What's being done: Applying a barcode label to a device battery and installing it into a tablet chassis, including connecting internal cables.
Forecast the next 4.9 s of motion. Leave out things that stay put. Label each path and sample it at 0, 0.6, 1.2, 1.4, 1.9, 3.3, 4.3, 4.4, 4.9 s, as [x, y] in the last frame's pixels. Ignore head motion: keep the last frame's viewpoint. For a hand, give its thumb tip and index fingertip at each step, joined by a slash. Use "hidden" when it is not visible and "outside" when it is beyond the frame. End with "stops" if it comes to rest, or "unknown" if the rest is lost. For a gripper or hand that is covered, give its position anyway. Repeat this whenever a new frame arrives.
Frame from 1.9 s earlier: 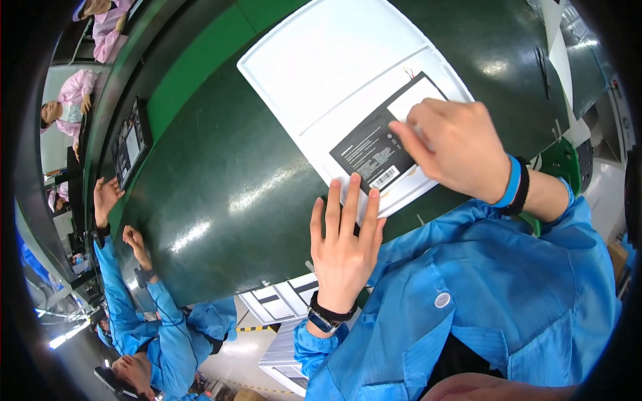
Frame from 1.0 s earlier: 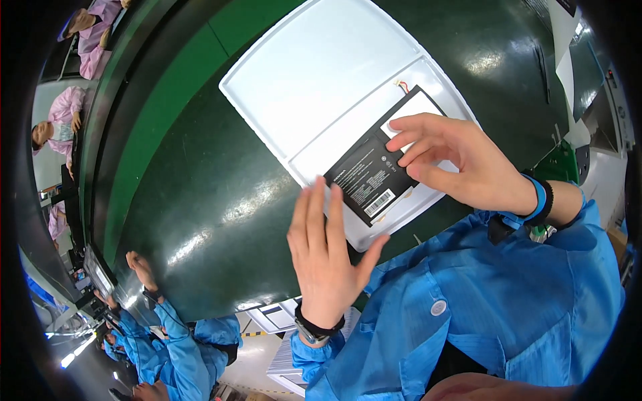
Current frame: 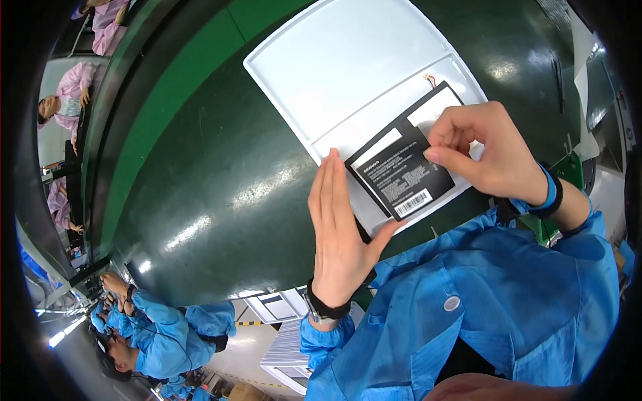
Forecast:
white plastic tray: [371, 104] [367, 106] [367, 108] [367, 108] [369, 105] [382, 98] [543, 96] [555, 102] [362, 286]
flat black and white battery: [409, 146] [408, 147] [406, 148] [405, 148] [406, 144] [415, 146] [247, 99] [260, 112] hidden
black barcode label: [403, 176] [393, 173] [390, 174] [389, 174] [387, 170] [385, 163] [229, 131] hidden hidden
left hand: [398, 220]/[341, 157] [381, 224]/[350, 182] [376, 225]/[365, 185] [377, 225]/[373, 189] [389, 235]/[390, 211] [384, 228]/[375, 195] [255, 140]/[197, 112] [281, 133]/[235, 100] [378, 368]/[339, 342]
right hand: [429, 156]/[439, 153] [415, 152]/[423, 154] [414, 154]/[423, 153] [413, 153]/[421, 154] [410, 141]/[427, 146] [458, 173]/[456, 109] [566, 180]/[583, 168] [580, 184]/[596, 172] [542, 245]/[576, 192]

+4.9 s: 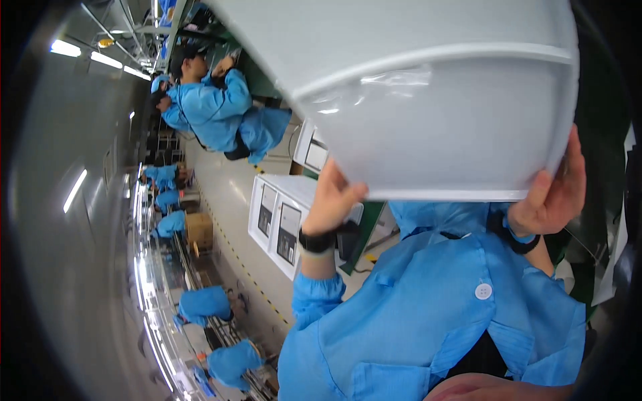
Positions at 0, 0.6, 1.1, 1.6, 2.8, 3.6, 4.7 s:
white plastic tray: [431, 70] [398, 233] [392, 202] [395, 205] hidden hidden hidden
flat black and white battery: hidden hidden hidden hidden [502, 15] [502, 15] [503, 67]
black barcode label: hidden hidden hidden hidden [476, 27] [476, 27] [477, 71]
left hand: [363, 177]/[358, 148] [373, 291]/[376, 275] [386, 226]/[378, 218] [381, 244]/[379, 237] [435, 116]/[444, 101] [493, 4]/outside [488, 97]/[478, 50]
right hand: [544, 169]/[579, 135] [439, 169]/[426, 136] [457, 180]/[446, 152] [467, 188]/[468, 162] [575, 118]/[577, 99] unknown

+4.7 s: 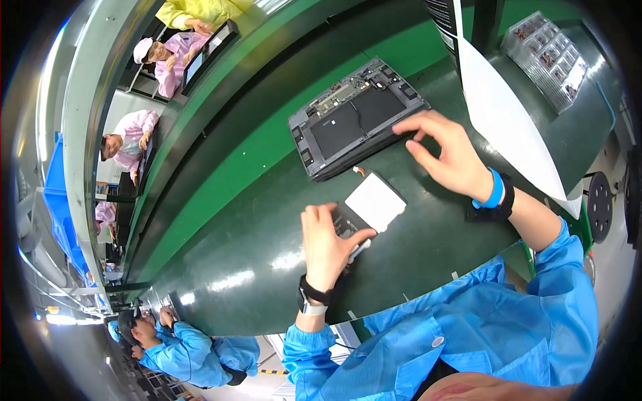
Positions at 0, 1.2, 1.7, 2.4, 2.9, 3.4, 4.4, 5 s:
flat black and white battery: [361, 219] [387, 232] [387, 232] [375, 210] [372, 207] [375, 193] [364, 190] [330, 186]
black barcode label: [347, 235] [365, 245] [365, 245] [375, 237] [378, 241] [385, 224] hidden hidden
tan adhesive backing strips: hidden hidden hidden hidden [393, 155] [405, 187] [377, 184] [374, 194]
left hand: [369, 231]/[333, 205] [359, 121]/[357, 130] [377, 149]/[376, 150] [387, 195]/[372, 178] [369, 184]/[371, 169] [379, 181]/[349, 156] [373, 183]/[325, 154] [296, 172]/[294, 149]
right hand: [414, 146]/[401, 129] [414, 170]/[395, 142] [414, 172]/[397, 146] [411, 157]/[403, 151] [411, 158]/[407, 164] [406, 194]/[407, 192] [402, 214]/[409, 205] [403, 208]/[406, 204]

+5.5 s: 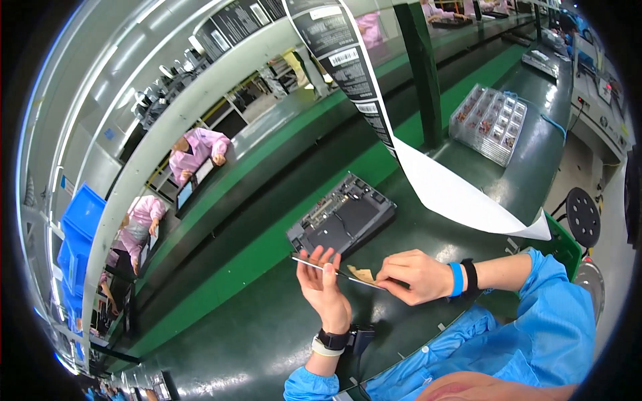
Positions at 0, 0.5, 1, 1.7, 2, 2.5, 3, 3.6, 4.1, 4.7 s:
flat black and white battery: [339, 274] [318, 284] [325, 283] [336, 280] [339, 268] [372, 259] [381, 174] [342, 216] [341, 226] [343, 223]
black barcode label: hidden hidden hidden hidden hidden hidden [358, 183] [326, 227] [324, 237] [327, 235]
tan adhesive backing strips: [362, 275] [492, 197] [554, 250] hidden hidden hidden hidden hidden hidden hidden
left hand: [325, 263]/[306, 250] [282, 277]/[303, 241] [289, 270]/[311, 243] [297, 262]/[340, 229] [363, 282]/[323, 228] [399, 275]/[365, 222] [355, 235]/[346, 237] [358, 243]/[353, 236] [338, 271]/[295, 230] [337, 269]/[308, 227]
right hand: [382, 285]/[384, 280] [513, 209]/[515, 211] [550, 255]/[556, 254] [496, 249]/[504, 260] [360, 227]/[349, 226] [388, 222]/[387, 220] [401, 134]/[399, 132] [356, 178]/[356, 177] [357, 185]/[357, 184] [358, 188]/[356, 186]

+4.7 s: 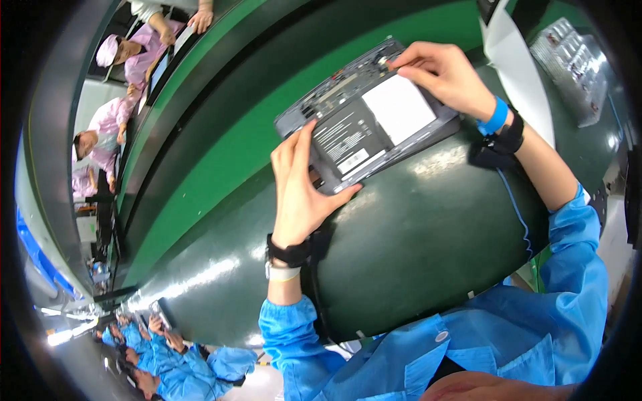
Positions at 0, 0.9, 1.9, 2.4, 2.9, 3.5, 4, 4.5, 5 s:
flat black and white battery: [374, 124] [375, 131] [375, 127] [370, 129] [372, 131] [374, 130] [377, 138] stops
black barcode label: [347, 141] [347, 147] [353, 145] [361, 139] [361, 140] [360, 142] [363, 149] stops
left hand: [353, 188]/[313, 122] [345, 192]/[315, 126] [374, 169]/[345, 113] [378, 163]/[350, 118] [383, 160]/[360, 111] [374, 173]/[352, 123] [373, 190]/[349, 138] [370, 188]/[343, 139] [370, 186]/[342, 144]
right hand: [400, 72]/[396, 66] [431, 144]/[397, 75] [430, 142]/[397, 71] [401, 160]/[374, 105] [398, 160]/[371, 106] [403, 162]/[377, 114] [421, 175]/[384, 121] [426, 173]/[383, 119] [428, 173]/[385, 124]

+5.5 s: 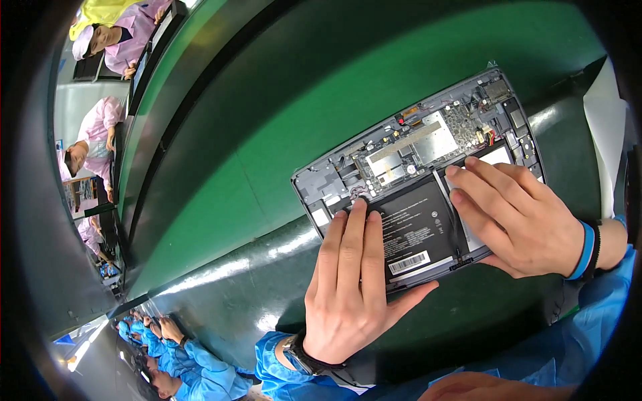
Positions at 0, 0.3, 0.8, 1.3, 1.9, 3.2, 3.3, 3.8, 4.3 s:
black barcode label: [409, 231] [406, 235] [403, 235] [405, 235] [406, 241] [397, 228] [396, 226] [405, 232] hidden
open gray tablet chassis: [421, 182] [419, 186] [422, 194] [432, 189] [433, 197] [428, 183] [426, 182] [437, 185] [432, 190]
left hand: [422, 278]/[374, 217] [421, 284]/[373, 224] [386, 285]/[364, 207] [377, 281]/[367, 201] [359, 245]/[355, 212] [342, 236]/[314, 205] [341, 238]/[319, 216] [388, 216]/[364, 175] [451, 129]/[447, 122]
right hand: [492, 251]/[463, 193] [487, 254]/[458, 197] [501, 241]/[482, 172] [512, 220]/[497, 157] [517, 240]/[498, 183] [521, 170]/[524, 129] [516, 167]/[519, 128] [509, 157]/[502, 132] [508, 146]/[502, 133]

